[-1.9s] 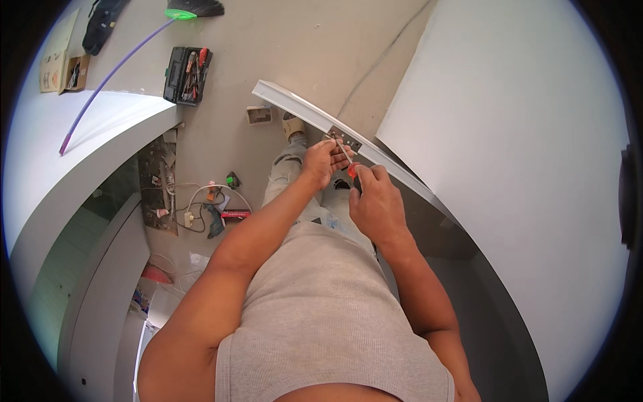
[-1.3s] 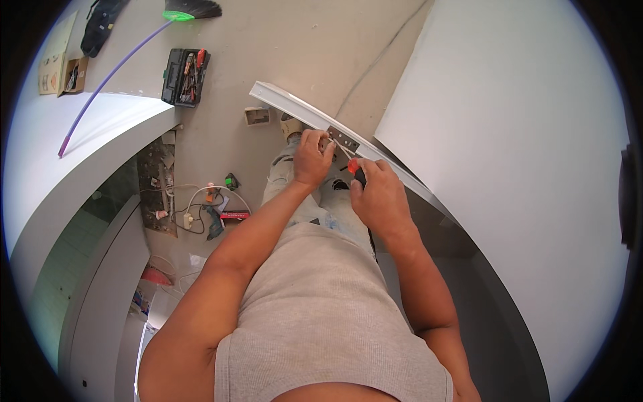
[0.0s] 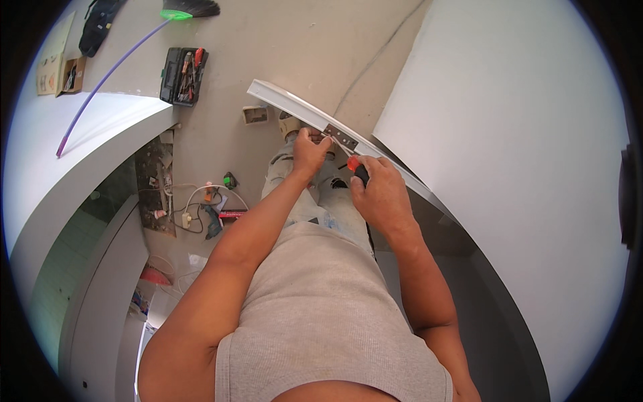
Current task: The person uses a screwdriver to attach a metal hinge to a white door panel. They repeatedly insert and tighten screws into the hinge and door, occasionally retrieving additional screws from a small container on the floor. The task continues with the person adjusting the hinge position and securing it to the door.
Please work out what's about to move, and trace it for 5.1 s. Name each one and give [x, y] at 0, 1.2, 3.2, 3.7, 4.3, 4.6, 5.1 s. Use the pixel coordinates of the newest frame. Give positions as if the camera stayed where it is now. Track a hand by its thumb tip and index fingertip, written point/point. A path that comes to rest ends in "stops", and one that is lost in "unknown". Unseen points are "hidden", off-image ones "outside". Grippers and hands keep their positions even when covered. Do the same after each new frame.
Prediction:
red and black screwdriver: [353, 162] [353, 162] [353, 145] [371, 149] [364, 139] [357, 141] [369, 134]
left hand: [331, 138]/[319, 132] [330, 137]/[337, 136] [339, 130]/[341, 127] [346, 130]/[345, 128] [347, 127]/[346, 127] [348, 125]/[347, 123] [353, 122]/[352, 120]
right hand: [357, 179]/[361, 163] [358, 182]/[365, 161] [358, 159]/[370, 147] [382, 158]/[377, 150] [371, 155]/[376, 148] [368, 147]/[373, 140] [380, 140]/[383, 131]

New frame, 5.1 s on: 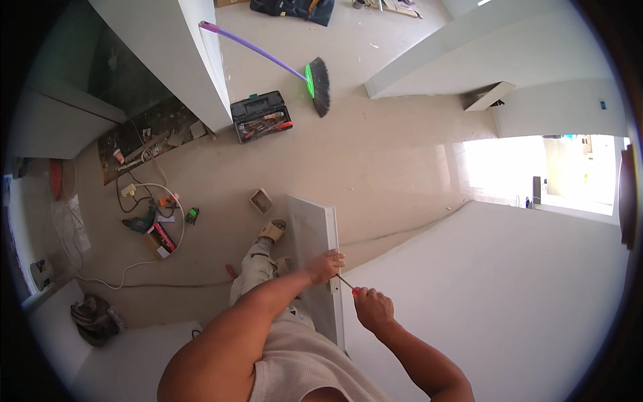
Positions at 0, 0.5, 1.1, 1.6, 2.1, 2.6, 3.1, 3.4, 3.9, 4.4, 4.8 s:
left hand: [335, 274]/[335, 272] [334, 275]/[333, 273] [332, 274]/[332, 272] [328, 271]/[329, 268] [323, 268]/[324, 266] [320, 268]/[327, 257] [325, 282]/[317, 263] [327, 278]/[319, 263] stops
right hand: [359, 298]/[363, 294] [355, 303]/[360, 302] [351, 299]/[355, 294] [346, 293]/[347, 297] [343, 293]/[348, 296] [350, 303]/[354, 297] [343, 305]/[355, 302] [348, 306]/[362, 299] [344, 299]/[359, 296] [357, 299]/[364, 302] [354, 306]/[361, 303]

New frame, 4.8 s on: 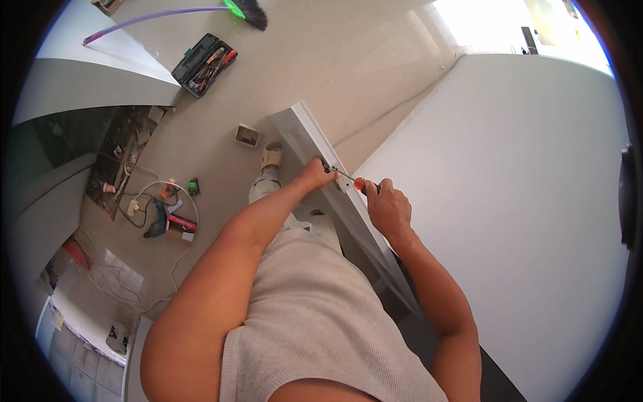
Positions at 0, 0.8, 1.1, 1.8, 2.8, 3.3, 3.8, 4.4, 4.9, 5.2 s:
red and black screwdriver: [360, 184] [358, 185] [362, 182] [362, 181] [363, 168] stops
small metal screw: [334, 168] [334, 169] [336, 169] [341, 168] [342, 154] stops
left hand: [339, 175]/[320, 162] [340, 177]/[320, 165] [342, 178]/[323, 168] [348, 175]/[327, 166] [348, 164]/[329, 160] stops
right hand: [371, 198]/[378, 192] [362, 190]/[372, 188] [366, 183]/[370, 193] [374, 192]/[373, 177] [369, 175]/[379, 166] [369, 172]/[383, 167] [367, 176]/[375, 165] [370, 180]/[372, 167] [375, 181]/[371, 168] [366, 176]/[375, 166]

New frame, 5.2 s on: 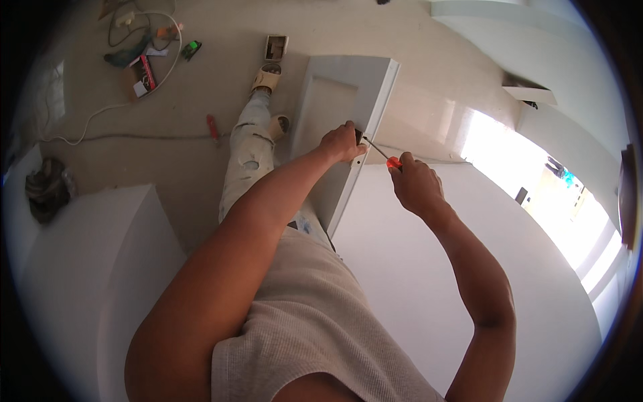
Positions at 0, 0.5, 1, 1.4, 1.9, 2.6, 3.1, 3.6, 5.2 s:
red and black screwdriver: [393, 163] [396, 159] [373, 207] [297, 215] [258, 227] [244, 232] [246, 225] [253, 205] [344, 229]
left hand: [364, 149]/[347, 133] [363, 147]/[346, 133] [358, 142]/[344, 130] [278, 136]/[272, 119] [268, 58]/[266, 56] [265, 56]/[263, 56] [268, 53]/[266, 53] [300, 82]/[299, 81] [324, 131]/[311, 130]
right hand: [394, 169]/[405, 169] [403, 162]/[412, 171] [382, 216]/[369, 215] [295, 221]/[297, 222] [253, 227]/[254, 230] [240, 230]/[239, 241] [243, 224]/[239, 233] [252, 205]/[246, 213] [340, 236]/[343, 234]

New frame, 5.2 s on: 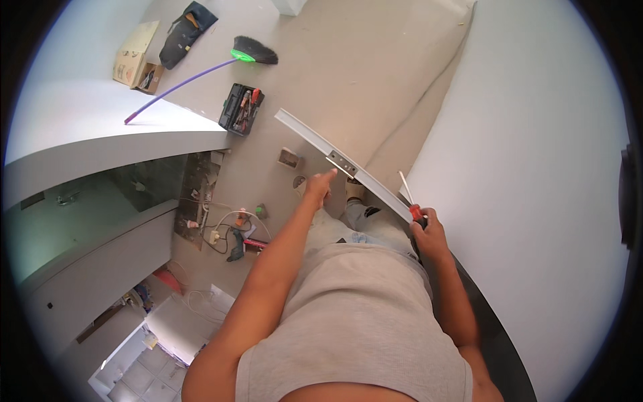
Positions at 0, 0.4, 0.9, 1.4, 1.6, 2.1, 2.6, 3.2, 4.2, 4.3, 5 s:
red and black screwdriver: [415, 210] [384, 192] [379, 189] [385, 188] [383, 189] [376, 187] [373, 175] [363, 169] [401, 200] [402, 208] [387, 226]
left hand: [335, 174]/[333, 180] [353, 159]/[344, 166] [350, 161]/[342, 166] [347, 162]/[341, 169] [347, 164]/[342, 168] [348, 164]/[342, 165] [352, 164]/[349, 163] [357, 163]/[356, 160] [337, 175]/[336, 179] [329, 181]/[330, 184] [339, 201]/[342, 201]
right hand: [414, 219]/[422, 212] [386, 206]/[393, 194] [382, 202]/[389, 188] [387, 201]/[394, 189] [386, 202]/[393, 189] [380, 201]/[386, 188] [378, 177]/[389, 173] [377, 182]/[378, 171] [399, 210]/[409, 200] [401, 218]/[411, 208] [389, 238]/[393, 226]

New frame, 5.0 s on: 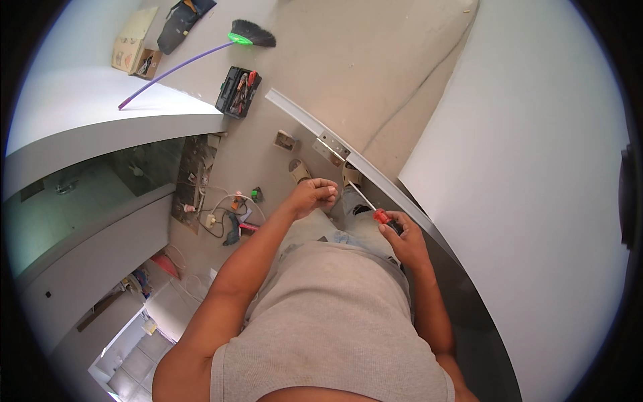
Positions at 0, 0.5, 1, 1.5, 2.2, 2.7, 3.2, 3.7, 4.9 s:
red and black screwdriver: [380, 215] [375, 215] [368, 207] [354, 179] [352, 174] [351, 170] [354, 169] [353, 178] [359, 165]
small metal screw: [336, 188] [338, 182] [346, 176] [355, 165] [357, 166] [350, 157] hidden hidden hidden
left hand: [331, 187]/[334, 187] [332, 178]/[336, 180] [341, 170]/[345, 174] [350, 162]/[358, 164] [353, 163]/[362, 165] [357, 160]/[366, 164] [372, 161]/[374, 166] [376, 164]/[379, 168] [376, 158]/[377, 165]
right hand: [382, 228]/[386, 215] [379, 229]/[380, 216] [372, 222]/[380, 209] [353, 199]/[362, 182] [348, 186]/[363, 180] [350, 184]/[363, 171] [359, 185]/[366, 168] [355, 191]/[366, 176] [363, 164]/[373, 166]

